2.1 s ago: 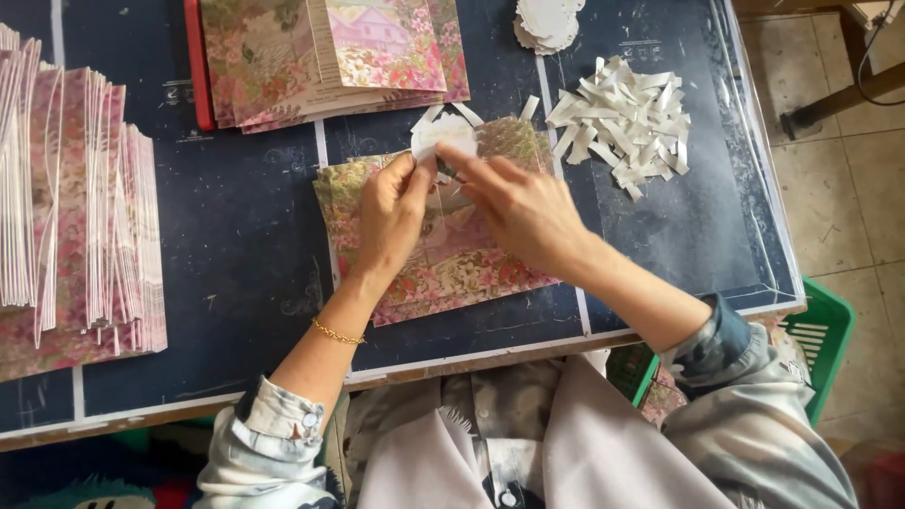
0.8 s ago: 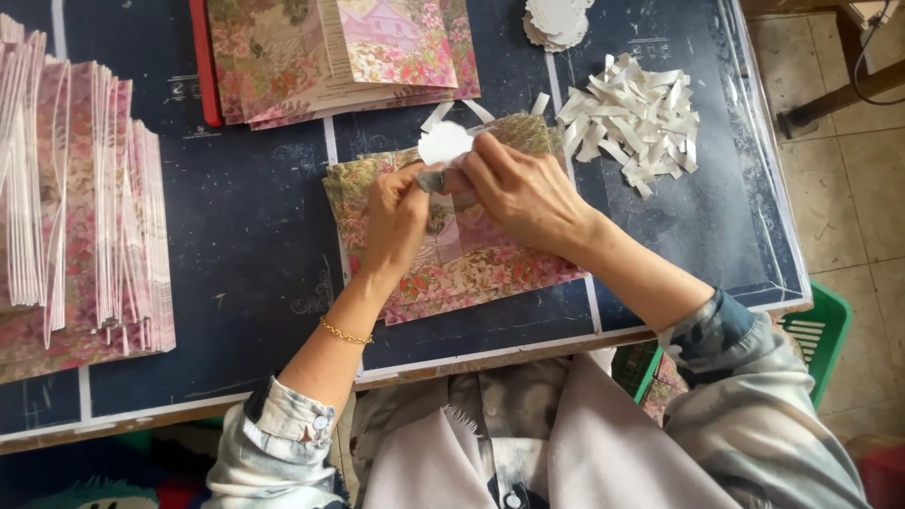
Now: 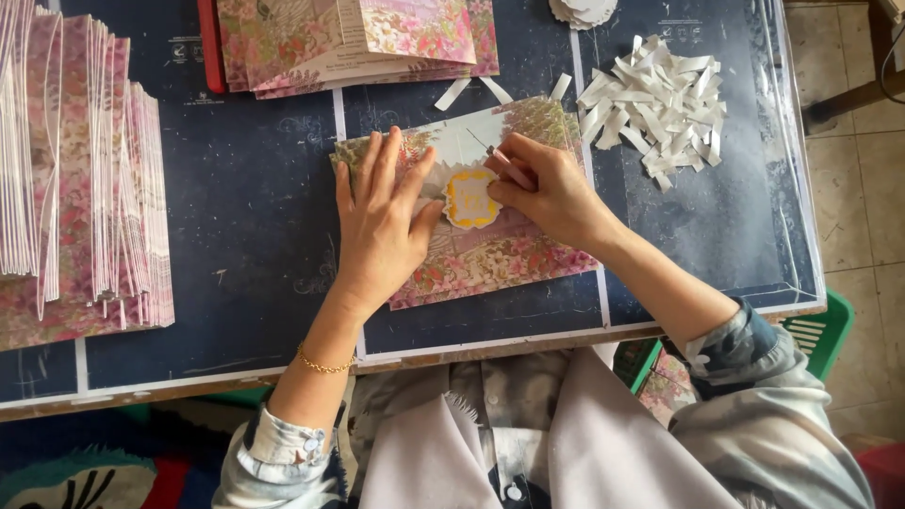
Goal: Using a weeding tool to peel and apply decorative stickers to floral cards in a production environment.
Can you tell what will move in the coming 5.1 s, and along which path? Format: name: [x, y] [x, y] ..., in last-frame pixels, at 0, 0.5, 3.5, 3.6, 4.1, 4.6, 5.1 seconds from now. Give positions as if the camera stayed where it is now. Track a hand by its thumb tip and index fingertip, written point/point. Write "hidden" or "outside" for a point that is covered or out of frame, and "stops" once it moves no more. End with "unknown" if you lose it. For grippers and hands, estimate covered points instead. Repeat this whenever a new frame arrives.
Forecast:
pink-handled weeding tool: [508, 168] [501, 166] hidden hidden hidden hidden [524, 194]
left hand: [439, 203]/[432, 153] [450, 204]/[432, 153] outside outside outside outside outside
right hand: [490, 191]/[498, 173] [484, 193]/[487, 174] outside outside outside outside [544, 200]/[522, 172]

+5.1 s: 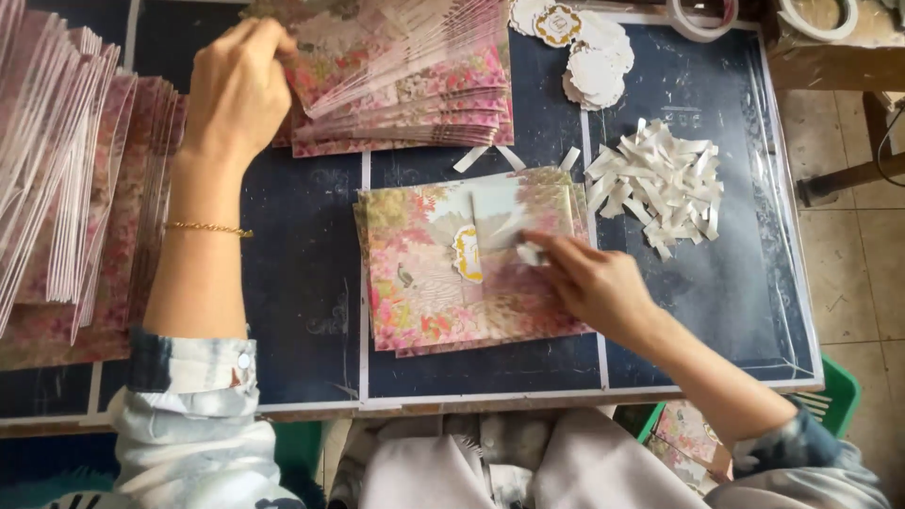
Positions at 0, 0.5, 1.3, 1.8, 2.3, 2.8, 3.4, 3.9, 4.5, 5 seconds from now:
pink-handled weeding tool: [530, 254] [589, 299] [568, 294] [484, 349] [477, 341] [513, 300] [554, 251] [548, 252] [603, 150] [650, 64]
stack of folded floral cards: [399, 68] [426, 110] stops
floral gatefold card: hidden hidden hidden hidden hidden [492, 243] [483, 251] [484, 257] stops
left hand: [264, 55]/[289, 46] [371, 78]/[342, 47] [411, 178]/[416, 196] [457, 213]/[437, 180] [227, 46]/[251, 44] [426, 309]/[443, 281] [468, 353]/[454, 286] [466, 202]/[456, 151] [520, 261]/[540, 212] [509, 211]/[521, 196]
right hand: [549, 261]/[530, 234] [608, 300]/[578, 259] [567, 293]/[556, 260] [491, 344]/[478, 293] [476, 356]/[467, 294] [487, 348]/[485, 323] [553, 275]/[560, 227] [547, 279]/[552, 227] [617, 87]/[632, 91] [614, 80]/[628, 91]

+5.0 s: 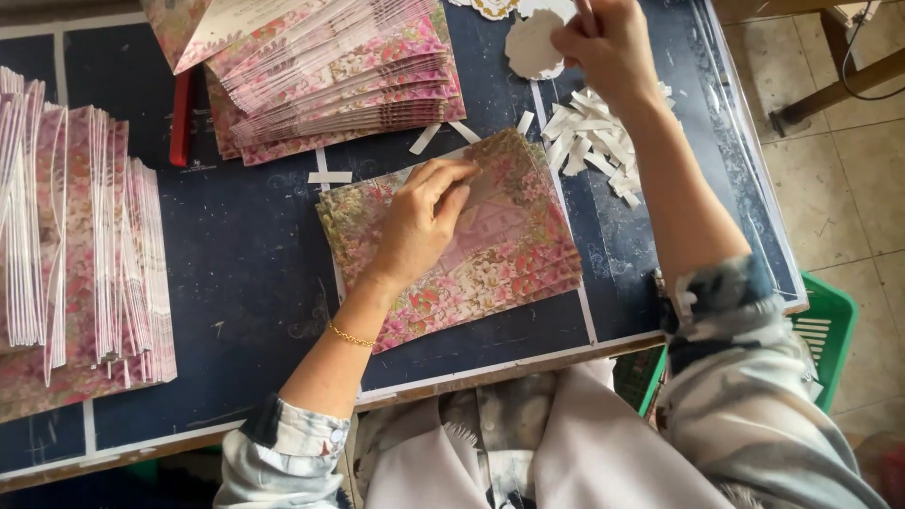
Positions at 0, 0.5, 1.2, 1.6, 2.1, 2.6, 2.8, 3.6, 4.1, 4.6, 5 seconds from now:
pink-handled weeding tool: [585, 17] [484, 153] [474, 191] [469, 208] [515, 186] [503, 205] [502, 205] [489, 209] [488, 210] [478, 224] [474, 229]
white and gold scalloped sticker: [534, 42] [460, 159] [473, 169] [469, 174] [472, 229] [464, 238] [461, 238] [457, 235] [457, 235] [453, 239] [459, 233]
left hand: [467, 188]/[477, 171] [453, 175]/[446, 201] [461, 185]/[456, 210] [467, 198]/[471, 216] [445, 186]/[433, 171] [425, 192]/[431, 181] [420, 219]/[428, 186] [444, 238]/[426, 191] [446, 240]/[427, 192] [446, 241]/[426, 194] [452, 238]/[413, 190]
right hand: [555, 40]/[569, 49] [497, 179]/[479, 135] [534, 181]/[557, 148] [489, 196]/[497, 192] [496, 221]/[500, 214] [484, 232]/[489, 219] [481, 231]/[484, 217] [474, 232]/[472, 222] [475, 232]/[475, 225] [475, 233]/[483, 233] [478, 241]/[474, 225]

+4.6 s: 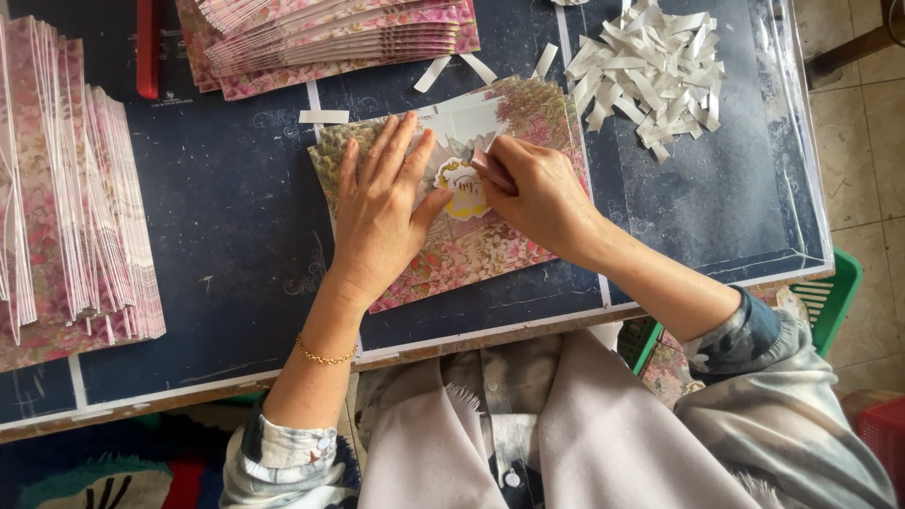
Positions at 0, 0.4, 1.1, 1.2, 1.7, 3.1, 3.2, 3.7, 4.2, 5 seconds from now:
pink-handled weeding tool: [491, 173] [486, 178] [477, 204] [476, 208] hidden hidden hidden [504, 45] [526, 64] [561, 94]
white and gold scalloped sticker: hidden hidden hidden hidden hidden hidden outside [471, 88] [478, 94] [512, 125]
floral gatefold card: hidden hidden outside outside [464, 167] [461, 194] stops
left hand: [455, 190]/[433, 136] [462, 187]/[419, 130] outside [331, 40]/outside [429, 249]/[439, 199] [504, 163]/[486, 173] [503, 158]/[485, 176] [460, 121]/[458, 148] [465, 130]/[467, 160] [435, 139]/[460, 105]
right hand: [486, 182]/[496, 183] [490, 192]/[486, 173] [490, 206]/[474, 175] [484, 213]/[478, 174] [610, 193]/[608, 159] unknown

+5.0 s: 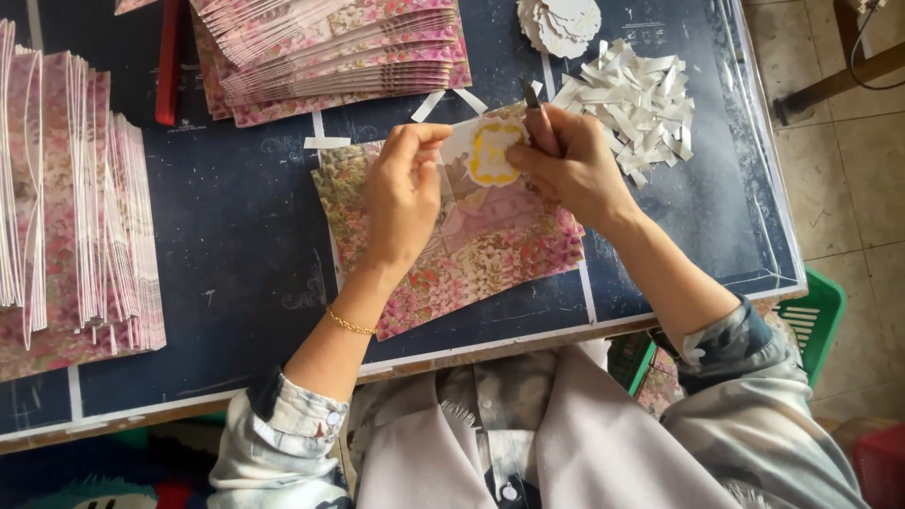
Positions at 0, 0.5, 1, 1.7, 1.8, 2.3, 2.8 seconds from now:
pink-handled weeding tool: [539, 126] [506, 167] [492, 173] [485, 171] [484, 170] [446, 189] [446, 216]
white and gold scalloped sticker: [495, 153] [466, 191] [458, 201] stops
left hand: [424, 165]/[447, 135] [431, 184]/[416, 144] [419, 185]/[417, 155] [432, 208]/[419, 159] [436, 210]/[418, 157] [428, 204]/[417, 162] [136, 18]/outside
right hand: [503, 153]/[547, 157] [475, 194]/[495, 191] [475, 200]/[475, 179] [465, 198]/[469, 171] [469, 198]/[473, 171] [468, 201]/[467, 191] [467, 206]/[470, 198]

